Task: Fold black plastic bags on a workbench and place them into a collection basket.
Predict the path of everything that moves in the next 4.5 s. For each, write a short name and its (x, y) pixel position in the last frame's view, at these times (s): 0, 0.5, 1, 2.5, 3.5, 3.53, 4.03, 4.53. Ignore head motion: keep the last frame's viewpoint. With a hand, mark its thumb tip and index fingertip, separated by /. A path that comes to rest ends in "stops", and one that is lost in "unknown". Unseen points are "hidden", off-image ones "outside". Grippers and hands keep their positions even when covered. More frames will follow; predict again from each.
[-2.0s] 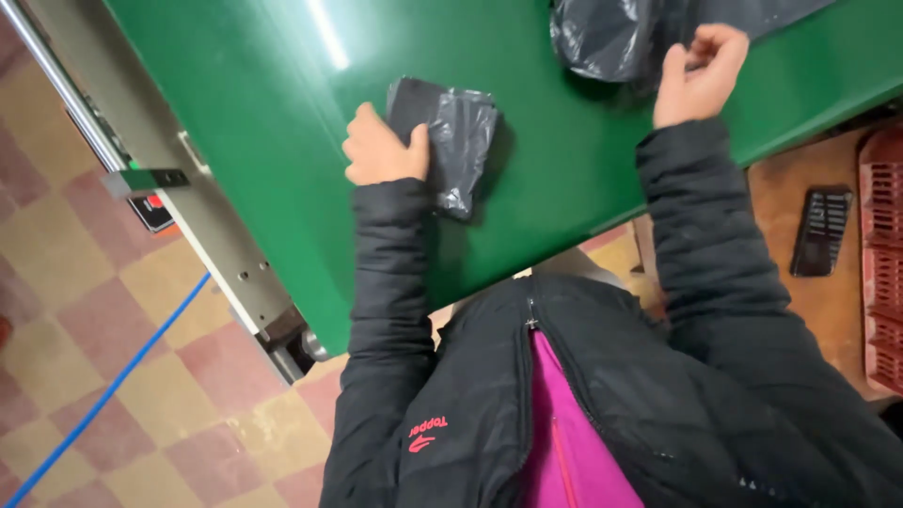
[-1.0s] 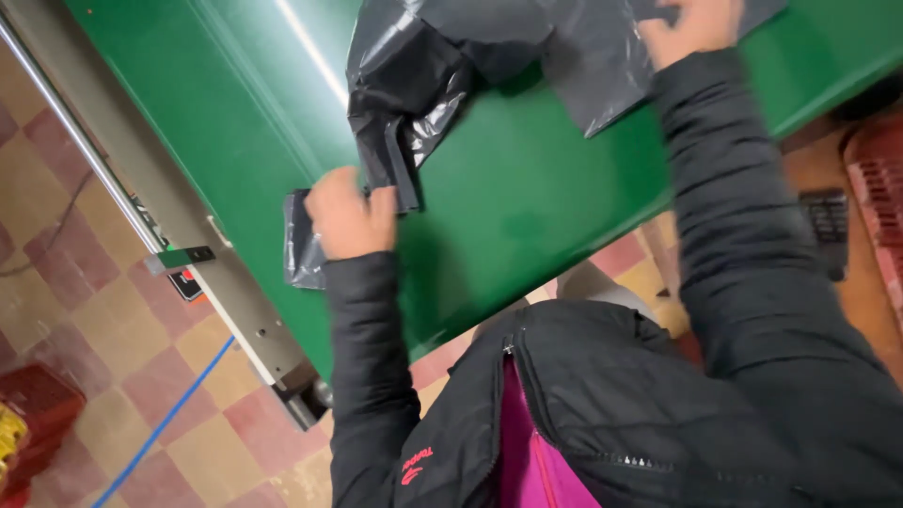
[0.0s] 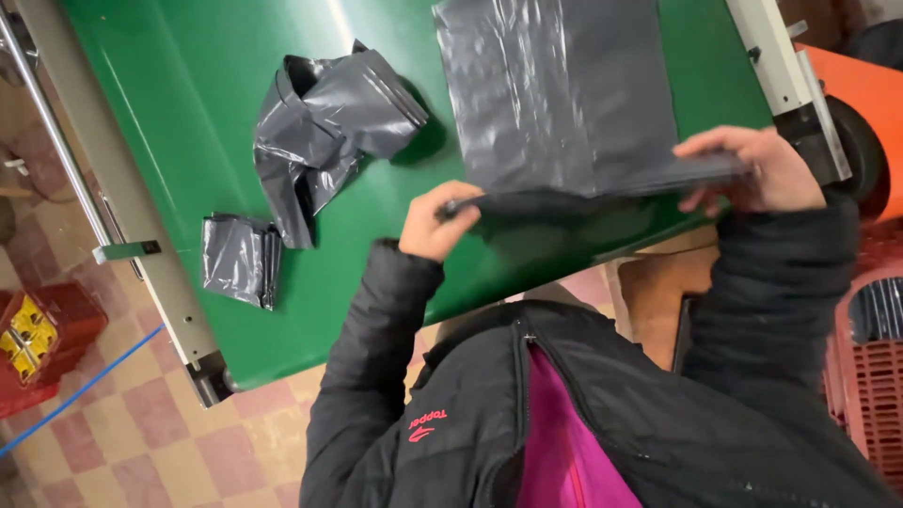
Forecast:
smooth black plastic bag: (562, 106) (558, 118) (556, 120) (580, 169) (584, 185) (567, 189) (247, 256) (232, 256)
left hand: (475, 210)/(473, 201) (473, 86)/(459, 79) (536, 128)/(515, 91) (512, 239)/(509, 234) (545, 181)/(533, 172) (534, 194)/(522, 185) (200, 249)/(190, 253) (285, 213)/(239, 190)
right hand: (730, 139)/(688, 152) (611, 16)/outside (585, 61)/(589, 34) (530, 257)/(522, 213) (597, 187)/(623, 163) (586, 189)/(615, 157) (255, 261)/(253, 241) (350, 105)/(352, 69)

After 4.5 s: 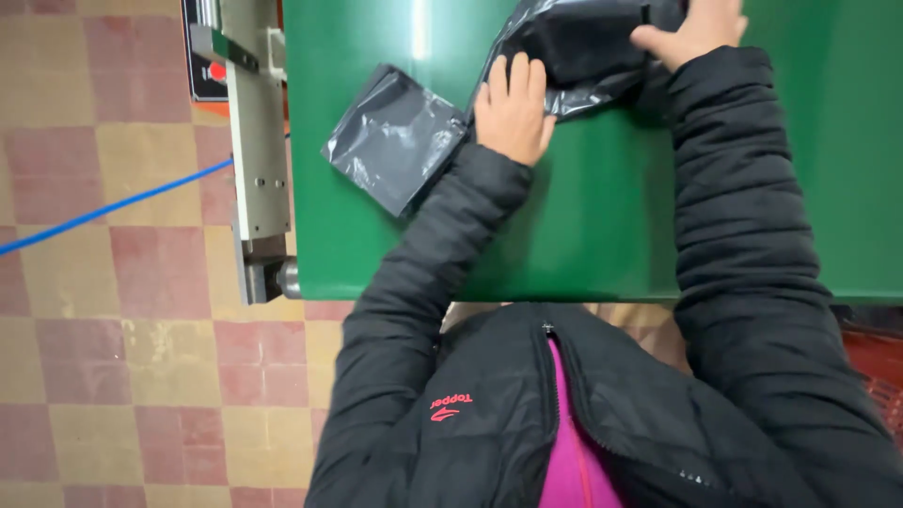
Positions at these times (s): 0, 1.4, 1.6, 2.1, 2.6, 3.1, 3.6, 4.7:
wrinkled black plastic bag: (590, 49) (620, 123) (634, 136) (695, 167) (723, 159) (682, 169) (679, 164) (663, 161)
left hand: (562, 115)/(548, 61) (553, 205)/(538, 185) (590, 226)/(584, 208) (692, 279)/(684, 283) (728, 246)/(722, 241) (741, 235)/(737, 228) (739, 228)/(727, 224) (736, 208)/(720, 211)
right hand: (649, 30)/outside (793, 80)/(817, 77) (712, 224)/(714, 229) (813, 236)/(829, 218) outside (766, 225)/(801, 217) (770, 220)/(781, 218) (769, 214)/(791, 202)

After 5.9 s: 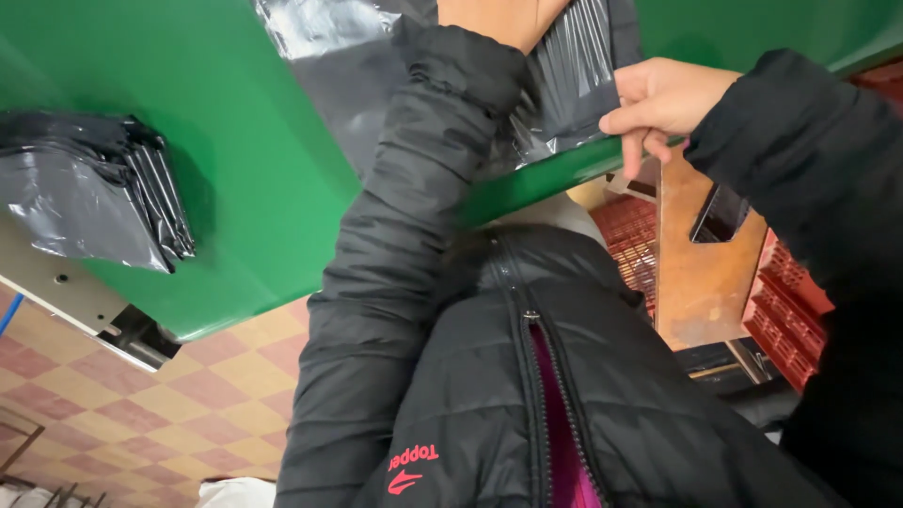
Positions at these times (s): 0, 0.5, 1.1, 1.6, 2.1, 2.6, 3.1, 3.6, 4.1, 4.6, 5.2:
wrinkled black plastic bag: (395, 71) (399, 63) (465, 107) (457, 104) (450, 101) (448, 105) (465, 93) (472, 85) (490, 64) (496, 60) (486, 76)
right hand: (601, 123)/(628, 124) (599, 141)/(632, 133) (624, 91)/(631, 48) (391, 165)/(358, 162) (392, 163)/(362, 162) (386, 166)/(375, 166) (373, 143)/(390, 131) (402, 116)/(410, 109) (411, 114)/(421, 107) (421, 111)/(420, 109) (428, 105)/(431, 101)

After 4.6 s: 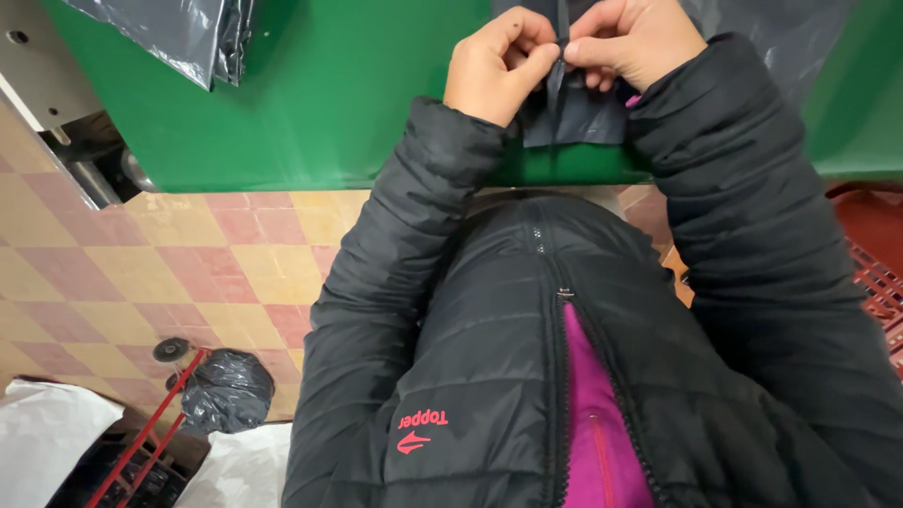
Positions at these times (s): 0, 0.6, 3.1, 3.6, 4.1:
wrinkled black plastic bag: (713, 25) (719, 32) (575, 66) (630, 74) (589, 78)
left hand: (554, 49)/(546, 42) (550, 79)/(563, 52) (512, 130)/(511, 121) (498, 67)/(503, 16) (528, 81)/(508, 44)

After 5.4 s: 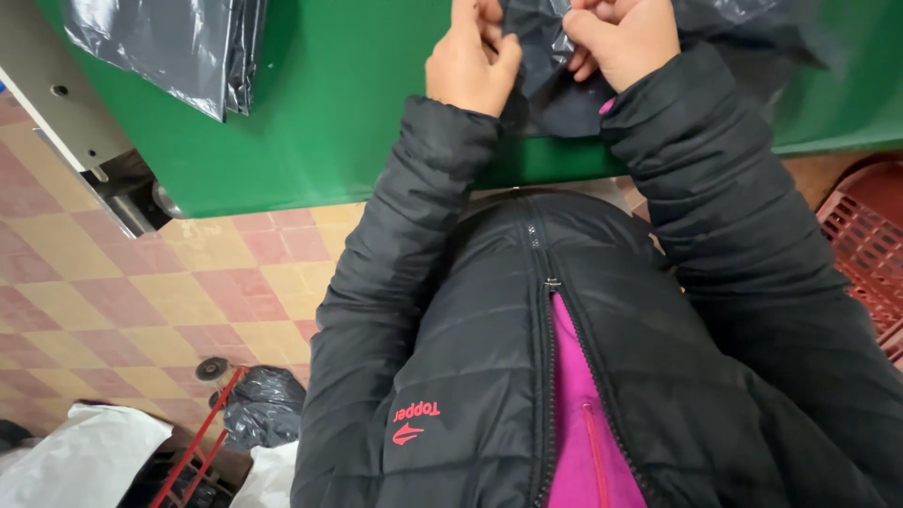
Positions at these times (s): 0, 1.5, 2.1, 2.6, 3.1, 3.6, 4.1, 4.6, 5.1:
wrinkled black plastic bag: (564, 63) (550, 86) (611, 40) (614, 21) (617, 19) (600, 6) (595, 14) stops
left hand: (515, 35)/(493, 12) (493, 103)/(498, 92) (686, 170)/(712, 115) (695, 127)/(717, 108) (699, 131)/(714, 120) (761, 68)/(725, 74) (735, 67)/(703, 75) (740, 75)/(707, 77) (736, 76)/(703, 77)

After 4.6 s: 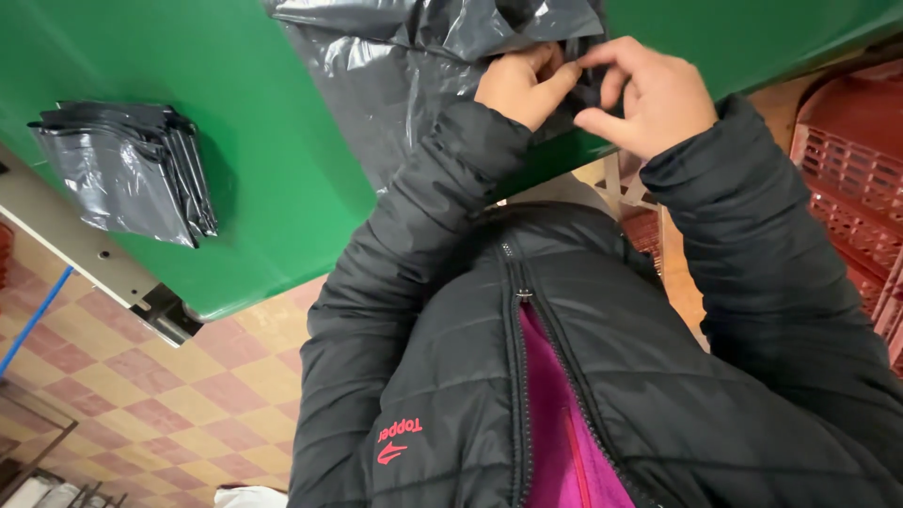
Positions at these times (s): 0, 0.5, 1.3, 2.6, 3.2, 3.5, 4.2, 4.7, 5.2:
wrinkled black plastic bag: (420, 71) (423, 69) (436, 62) hidden (448, 4) outside outside (379, 16) outside
left hand: (576, 67)/(557, 77) (574, 69)/(555, 78) (552, 79)/(577, 34) unknown
right hand: (584, 115)/(594, 63) (582, 131)/(586, 62) (604, 112)/(610, 108) unknown

